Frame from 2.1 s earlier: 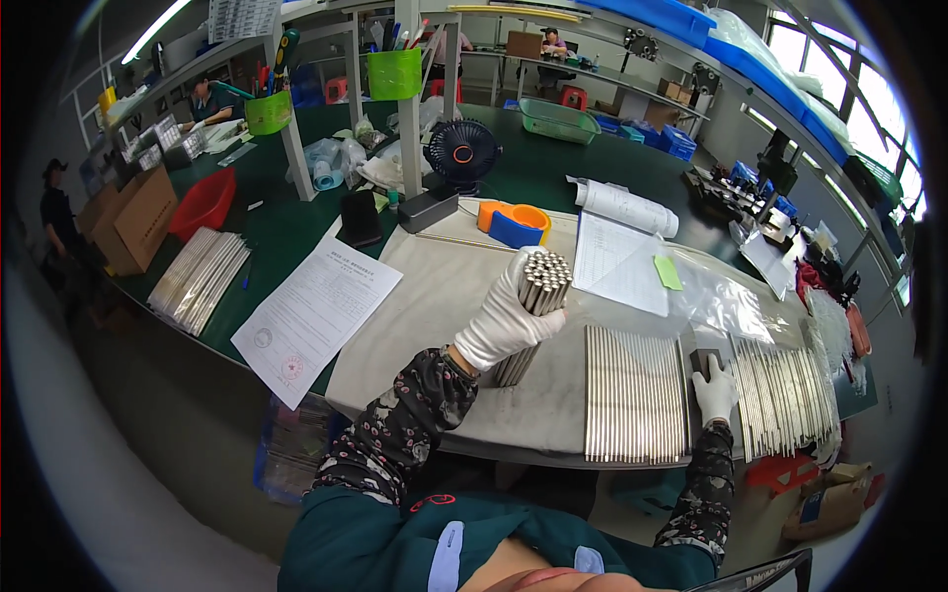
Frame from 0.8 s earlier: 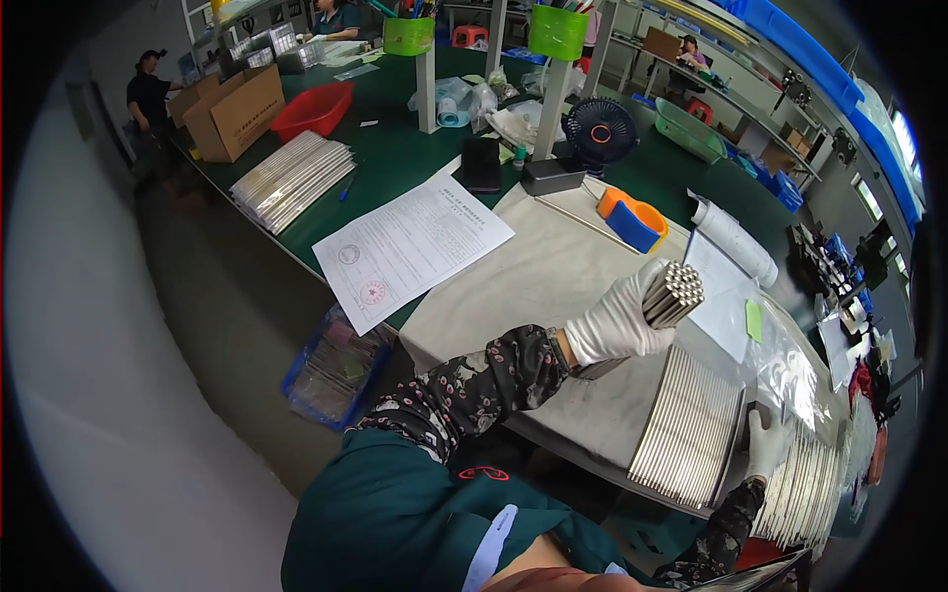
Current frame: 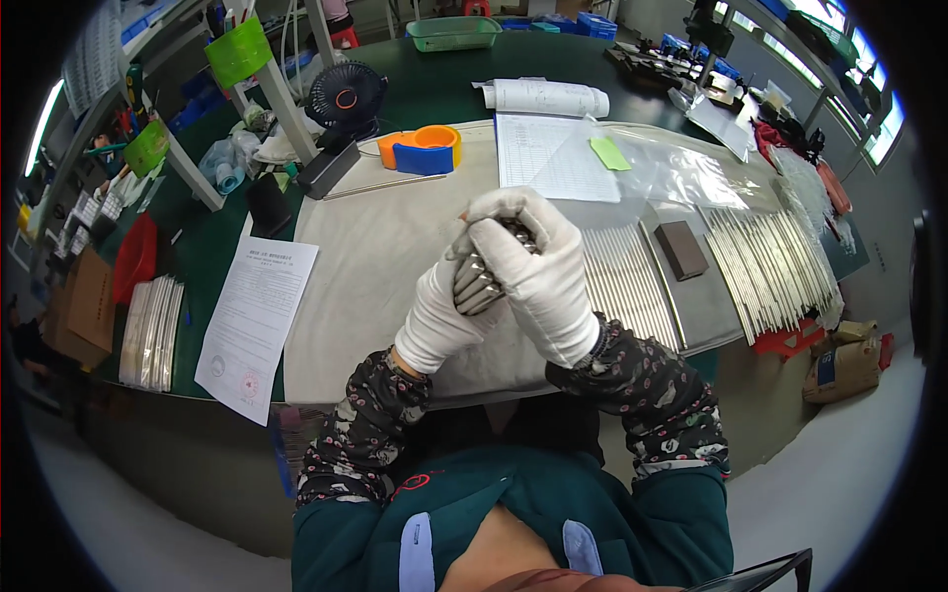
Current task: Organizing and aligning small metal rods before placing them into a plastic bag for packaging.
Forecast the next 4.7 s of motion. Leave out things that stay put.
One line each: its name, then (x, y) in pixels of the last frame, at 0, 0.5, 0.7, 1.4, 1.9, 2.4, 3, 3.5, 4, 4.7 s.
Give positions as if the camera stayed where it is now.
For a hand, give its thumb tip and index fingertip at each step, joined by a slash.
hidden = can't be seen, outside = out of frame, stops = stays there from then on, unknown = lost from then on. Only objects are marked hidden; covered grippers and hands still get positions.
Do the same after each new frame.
bundle of metal rods: (483, 275) (413, 239) (475, 306) (577, 345) (559, 363) (506, 397) (493, 398) (497, 392) (500, 360) (490, 281)
clear plastic bag: (595, 189) (595, 189) (595, 189) (592, 191) (546, 264) (492, 240) (442, 255) (451, 303) (462, 305) (494, 310)
green paper note: (609, 152) (609, 152) (609, 152) (609, 152) (560, 193) (515, 170) (449, 187) (451, 204) (436, 194) (394, 223)
left hand: (501, 298)/(487, 253) (443, 232)/(429, 211) (491, 263)/(487, 259) (526, 218)/(526, 216) (496, 299)/(484, 288) (448, 319)/(426, 325) (449, 319)/(446, 316) (457, 389)/(451, 385) (470, 407)/(465, 410) (469, 415)/(452, 423)
right hand: (476, 228)/(468, 217) (424, 323)/(419, 287) (463, 391)/(452, 359) (579, 451)/(543, 414) (563, 464)/(528, 423) (533, 485)/(491, 456) (526, 482)/(489, 453) (523, 457)/(485, 437) (520, 411)/(483, 397) (487, 330)/(474, 306)

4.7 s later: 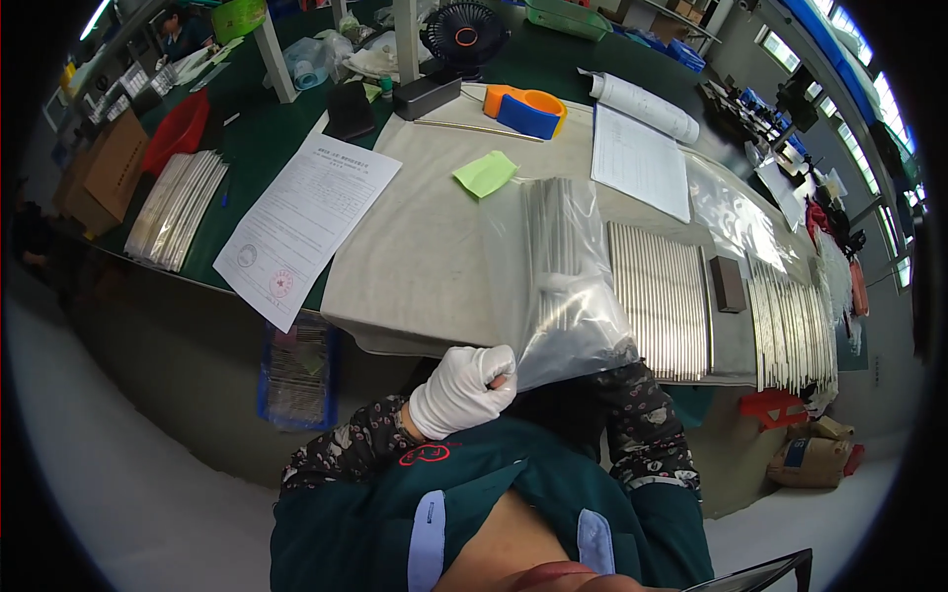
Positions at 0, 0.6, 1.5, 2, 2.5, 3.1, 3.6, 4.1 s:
bundle of metal rods: (661, 302) (661, 302) (630, 319) (627, 330) (694, 309) (672, 219) (678, 226) (659, 249)
dark brown rectangular block: (727, 284) (727, 284) (727, 284) (727, 284) (727, 284) (727, 284) (751, 242) (737, 171)
left hand: (512, 375)/(496, 379) (466, 399)/(448, 386) (590, 346)/(651, 337) (598, 359)/(662, 348) (698, 326)/(726, 312) (708, 216)/(704, 183) (715, 216)/(714, 191) (714, 198)/(714, 173)
right hand: (546, 298)/(538, 272) (556, 424)/(544, 390) (671, 324)/(678, 341) (644, 389)/(617, 402) (755, 307)/(695, 314) (686, 218)/(715, 176) (737, 257)/(750, 237) (740, 199)/(738, 157)

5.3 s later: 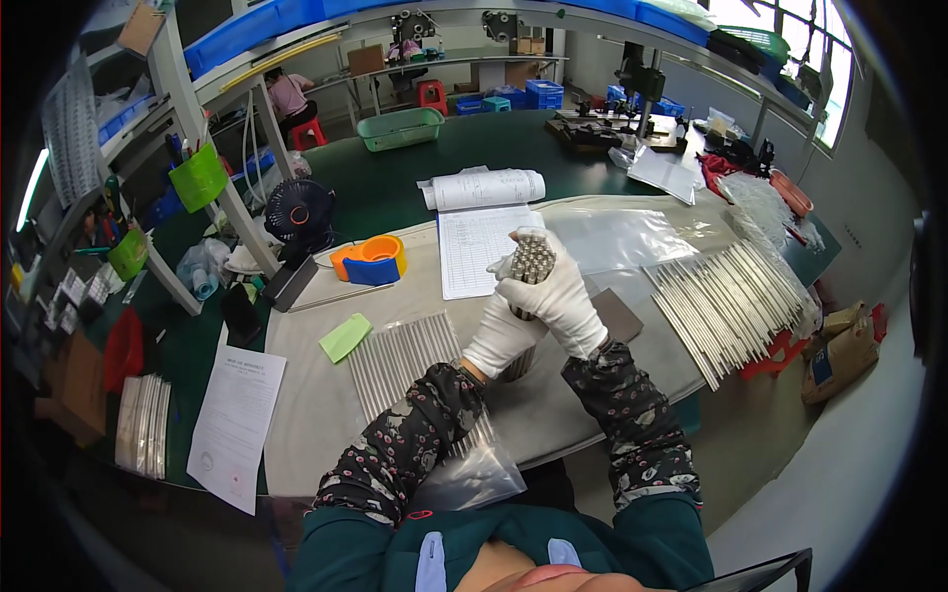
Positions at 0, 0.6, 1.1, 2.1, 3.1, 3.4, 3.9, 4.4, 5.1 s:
left hand: (556, 305)/(548, 265) (538, 337)/(511, 256) (549, 282)/(535, 249) (547, 277)/(532, 249) (539, 278)/(532, 258) (538, 280)/(534, 251) (537, 275)/(529, 256) (531, 277)/(527, 256) (530, 282)/(532, 261)
right hand: (503, 287)/(516, 237) (506, 281)/(524, 253) (539, 274)/(541, 250) (551, 265)/(547, 247) (547, 261)/(544, 249) (535, 264)/(529, 243) (530, 263)/(530, 246) (531, 262)/(520, 245) (529, 264)/(516, 246)

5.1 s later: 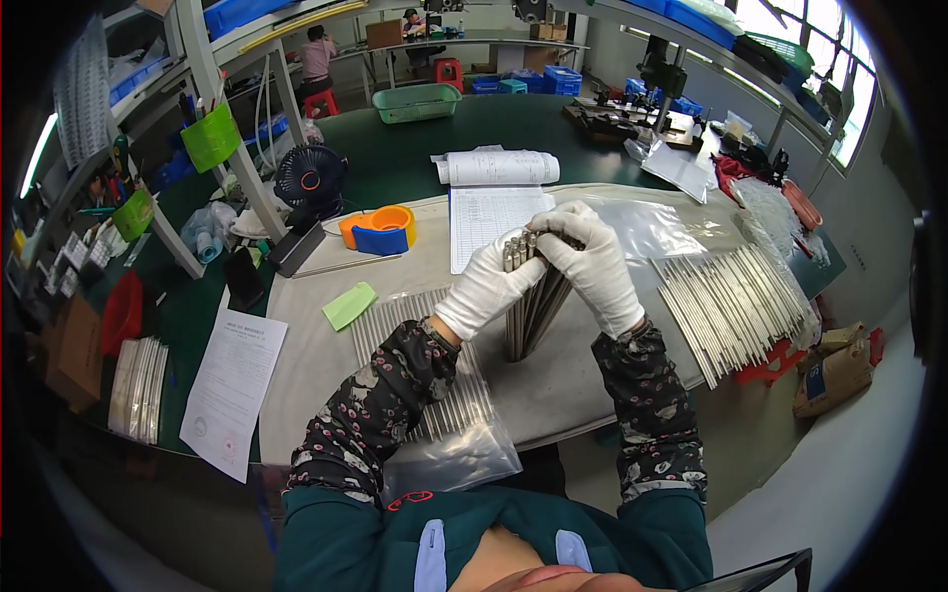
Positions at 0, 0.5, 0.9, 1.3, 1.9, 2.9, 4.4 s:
left hand: (543, 261)/(546, 241) (544, 265)/(545, 261) (545, 271)/(545, 265) (552, 279)/(548, 263) (576, 307)/(565, 264) (568, 295)/(561, 254) (564, 288)/(558, 255)
right hand: (543, 243)/(532, 223) (541, 246)/(531, 227) (536, 251)/(522, 234) (534, 256)/(523, 245) (531, 267)/(542, 191) (585, 310)/(618, 263) (610, 329)/(622, 296)

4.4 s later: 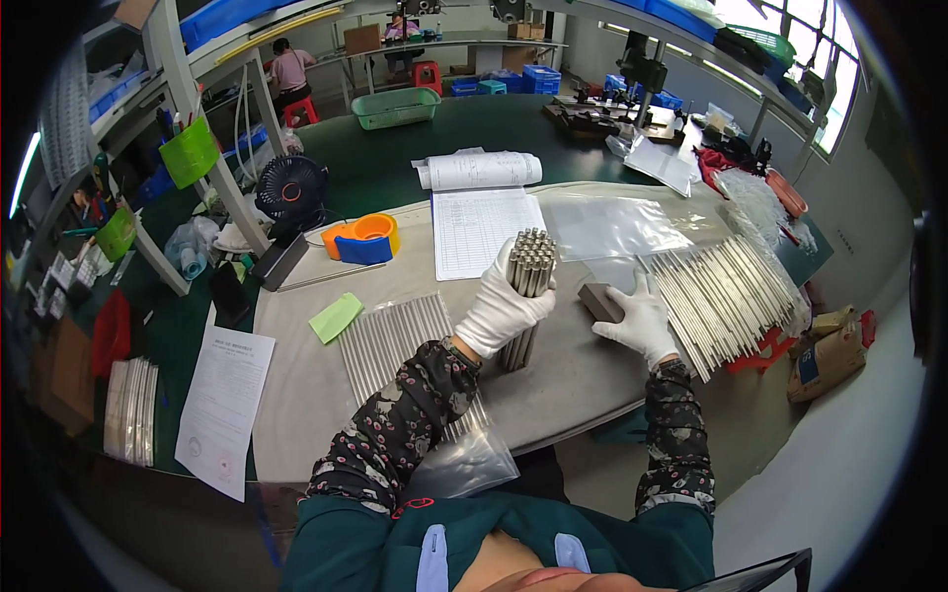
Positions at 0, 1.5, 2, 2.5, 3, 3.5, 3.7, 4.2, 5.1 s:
bundle of metal rods: (524, 300) (577, 412) (568, 370) (544, 310) (535, 303) (535, 307) (543, 297) (524, 363) (490, 505)
dark brown rectangular block: (601, 305) (607, 318) (607, 318) (607, 318) (605, 314) (606, 285) (604, 311) (594, 317) (594, 317)
left hand: (551, 292)/(543, 259) (576, 400)/(571, 394) (538, 306)/(521, 255) (576, 316)/(572, 271) (567, 291)/(557, 259) (572, 290)/(560, 261) (577, 285)/(564, 249) (540, 302)/(525, 290) (426, 461)/(419, 464)
right hand: (599, 329)/(610, 295) (647, 439)/(597, 413) (564, 450)/(545, 419) (500, 352)/(512, 309) (599, 340)/(621, 304) (604, 305)/(615, 275) (594, 341)/(616, 278) (530, 437)/(520, 408) (533, 573)/(505, 541)

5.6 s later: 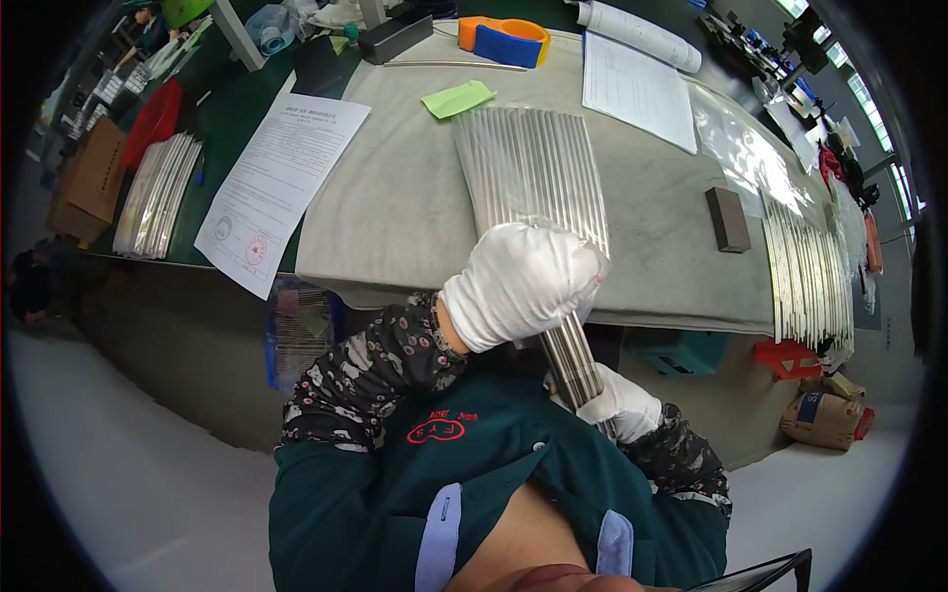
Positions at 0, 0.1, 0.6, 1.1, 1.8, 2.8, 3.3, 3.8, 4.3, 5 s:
bundle of metal rods: (569, 352) (552, 317) (559, 171) (590, 208) (634, 234) (610, 233) (602, 231) (616, 248) (622, 263) (622, 263)
clear plastic bag: (536, 215) (538, 214) (541, 197) (577, 232) (613, 271) (613, 244) (604, 260) (592, 278) (585, 284) (565, 288)
left hand: (595, 277)/(568, 277) (592, 285)/(565, 286) (588, 295)/(568, 296) (546, 325)/(538, 328) (561, 336)/(562, 309) (585, 307)/(596, 245) (566, 291)/(576, 229) (556, 299)/(579, 229) (630, 268)/(648, 214) (633, 291)/(657, 241)
right hand: (563, 423)/(550, 388) (562, 404)/(540, 373) (537, 193)/(545, 156) (601, 242)/(628, 198) (604, 310)/(619, 255) (602, 299)/(615, 258) (598, 313)/(589, 269) (557, 350)/(572, 279) (636, 373)/(648, 364) (666, 339)/(634, 348)

